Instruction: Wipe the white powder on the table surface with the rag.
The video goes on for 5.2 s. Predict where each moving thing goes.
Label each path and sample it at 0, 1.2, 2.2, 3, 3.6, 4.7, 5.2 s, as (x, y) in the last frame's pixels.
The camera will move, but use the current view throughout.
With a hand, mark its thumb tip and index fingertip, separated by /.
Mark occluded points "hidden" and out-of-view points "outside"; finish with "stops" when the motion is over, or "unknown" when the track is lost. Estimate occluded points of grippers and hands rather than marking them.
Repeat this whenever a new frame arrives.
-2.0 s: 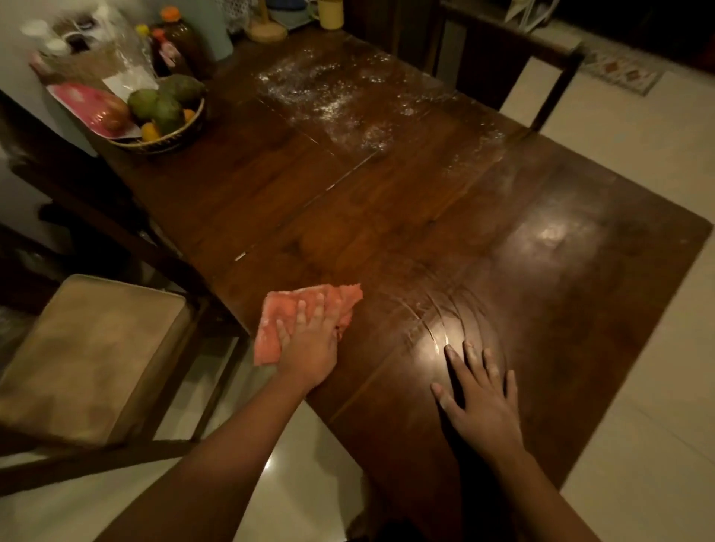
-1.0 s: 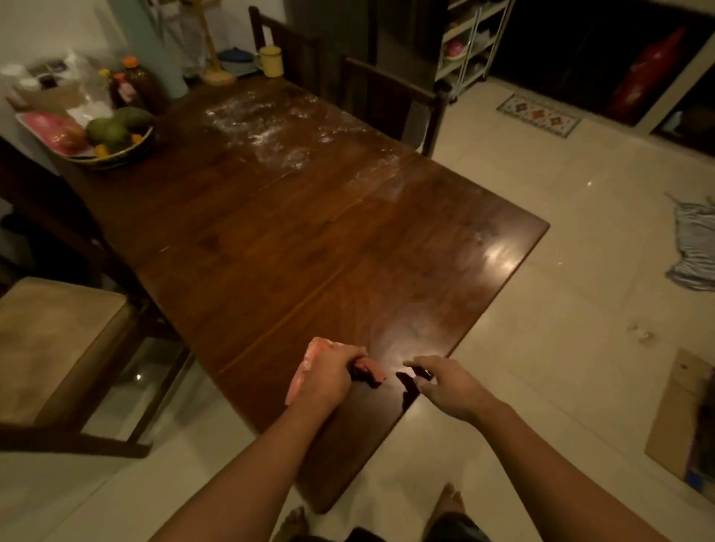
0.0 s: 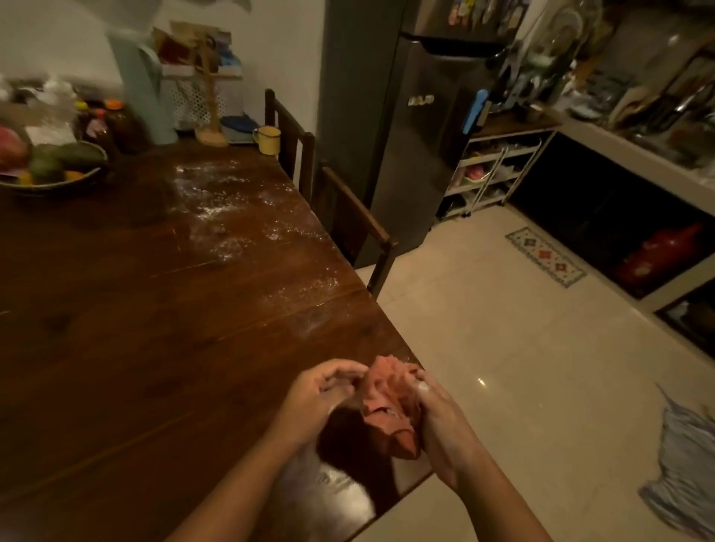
pink-orange rag: (392, 403) (337, 305) (316, 325) (297, 351) (391, 416) (411, 423) (362, 352)
left hand: (352, 389)/(366, 374) (298, 381)/(290, 377) (296, 383)/(292, 381) (270, 402)/(262, 384) (355, 438)/(322, 429) (370, 439)/(338, 432) (371, 429)/(339, 421)
right hand: (406, 376)/(392, 367) (347, 309)/(329, 297) (328, 327)/(305, 325) (315, 358)/(289, 357) (413, 428)/(383, 430) (428, 415)/(416, 435) (382, 362)/(356, 361)

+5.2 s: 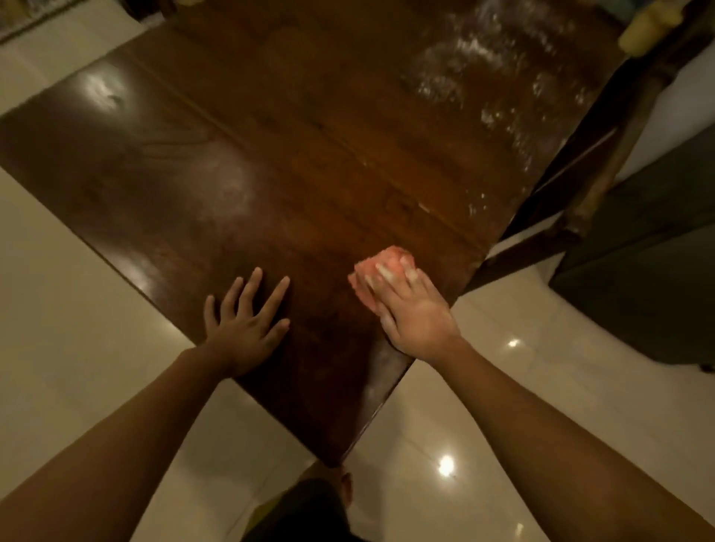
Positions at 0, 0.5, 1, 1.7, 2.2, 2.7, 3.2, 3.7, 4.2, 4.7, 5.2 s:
pink-orange rag: (383, 277) (429, 230) (436, 200) (490, 156) (482, 160) (510, 170) (510, 148) (447, 117) (434, 78) (411, 50) (405, 45)
left hand: (291, 317)/(288, 279) (350, 287)/(336, 229) (354, 284)/(347, 214) (371, 253)/(359, 194) (504, 162)/(495, 130) (512, 183)/(533, 183) (525, 165)/(535, 170) (464, 128)/(479, 111) (458, 73)/(453, 65) (434, 39)/(430, 36) (428, 33)/(427, 32)
right hand: (383, 308)/(369, 275) (421, 253)/(425, 218) (437, 216)/(428, 188) (459, 169)/(450, 147) (618, 125)/(610, 107) (602, 138)/(606, 106) (597, 136)/(595, 119) (507, 123)/(513, 111) (496, 142)/(508, 137) (497, 140)/(512, 132) (497, 139)/(510, 132)

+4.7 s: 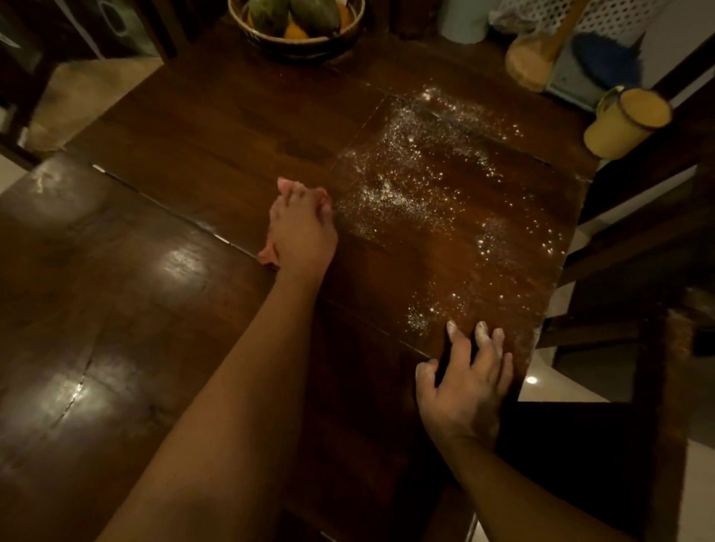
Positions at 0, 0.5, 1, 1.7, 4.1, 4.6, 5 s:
pink-orange rag: (296, 221) (284, 222) (348, 259) (357, 291) (487, 333) (515, 200) (486, 193)
left hand: (324, 204)/(321, 194) (313, 201)/(314, 194) (365, 273)/(387, 260) (381, 304)/(407, 288) (480, 366)/(531, 338) (523, 218)/(544, 178) (494, 206)/(509, 172)
right hand: (437, 361)/(459, 329) (436, 360)/(457, 327) (434, 361)/(456, 325) (434, 363)/(461, 325) (670, 193)/(666, 192) (707, 175)/(668, 182) (692, 185)/(654, 179)

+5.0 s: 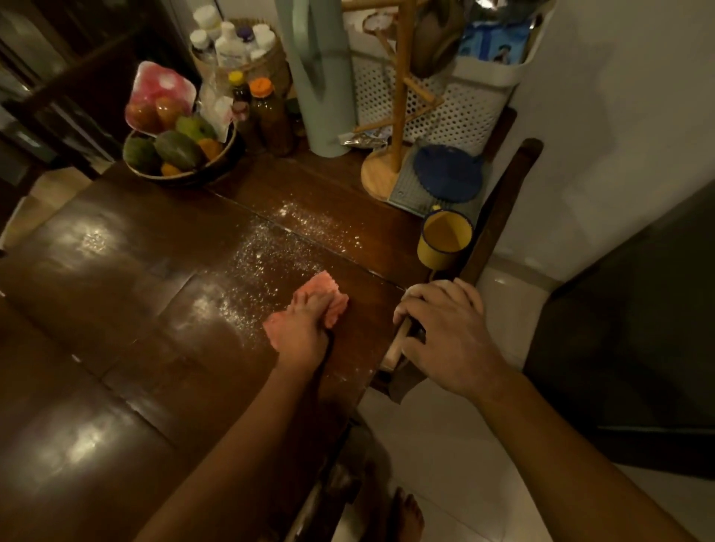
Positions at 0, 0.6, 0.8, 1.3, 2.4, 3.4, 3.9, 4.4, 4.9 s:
pink-orange rag: (306, 311) (307, 308) (356, 314) (364, 315) (148, 314) (208, 328) (239, 327) (257, 309) (263, 306)
left hand: (315, 322)/(331, 289) (321, 319)/(334, 284) (369, 333)/(394, 310) (367, 336)/(398, 320) (158, 305)/(152, 283) (205, 347)/(229, 325) (245, 349)/(268, 317) (271, 318)/(289, 308) (275, 317)/(294, 300)
right hand: (405, 340)/(396, 325) (407, 337)/(395, 314) (404, 340)/(393, 318) (404, 338)/(395, 322) (306, 350)/(304, 317) (310, 342)/(301, 315) (311, 342)/(311, 309) (315, 340)/(322, 305) (316, 339)/(323, 305)

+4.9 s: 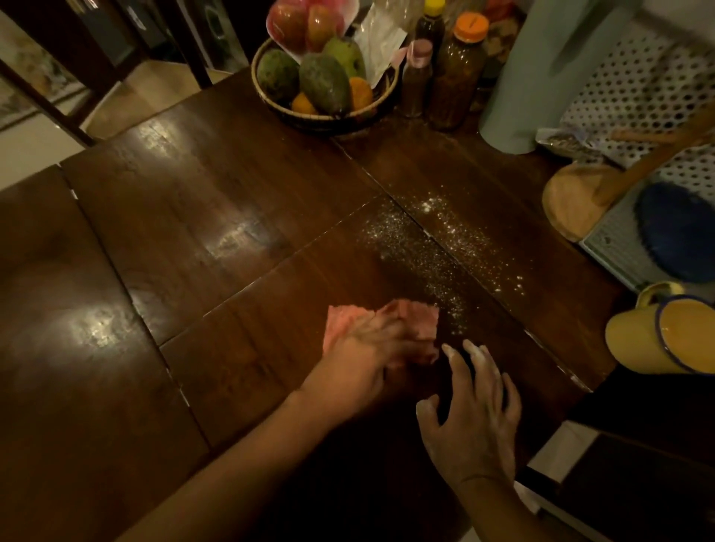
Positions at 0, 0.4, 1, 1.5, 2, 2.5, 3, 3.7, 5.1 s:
pink-orange rag: (382, 333) (327, 205) (383, 183) (426, 188) (414, 191) (427, 215) (375, 251) (328, 441) (331, 519)
left hand: (393, 354)/(428, 344) (338, 208)/(355, 177) (405, 185)/(418, 163) (453, 198)/(465, 184) (438, 200)/(458, 185) (430, 225)/(450, 215) (384, 266)/(411, 242) (352, 466)/(381, 420) outside/(389, 534)
right hand: (434, 401)/(449, 353) (432, 399)/(444, 350) (429, 398)/(442, 350) (428, 398)/(443, 350) (429, 397)/(444, 350) (433, 394)/(443, 347) (438, 390)/(443, 347) (443, 402)/(466, 351) (418, 416)/(420, 387)

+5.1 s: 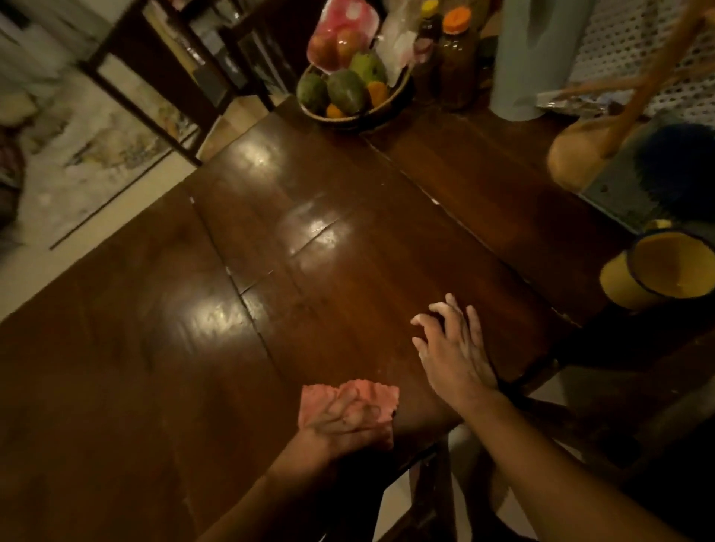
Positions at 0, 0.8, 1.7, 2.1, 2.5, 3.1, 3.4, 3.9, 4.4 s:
pink-orange rag: (349, 412) (184, 412) (179, 363) (304, 264) (327, 177) (359, 150) (416, 130) (408, 125) (439, 136)
left hand: (368, 451)/(391, 427) (202, 422)/(210, 384) (197, 360)/(191, 330) (306, 283)/(330, 246) (340, 179)/(343, 155) (371, 144)/(373, 132) (429, 135)/(443, 112) (422, 134)/(433, 105) (451, 149)/(469, 122)
right hand: (419, 346)/(421, 324) (396, 357)/(397, 331) (376, 317)/(389, 284) (370, 308)/(399, 269) (398, 267)/(418, 231) stops

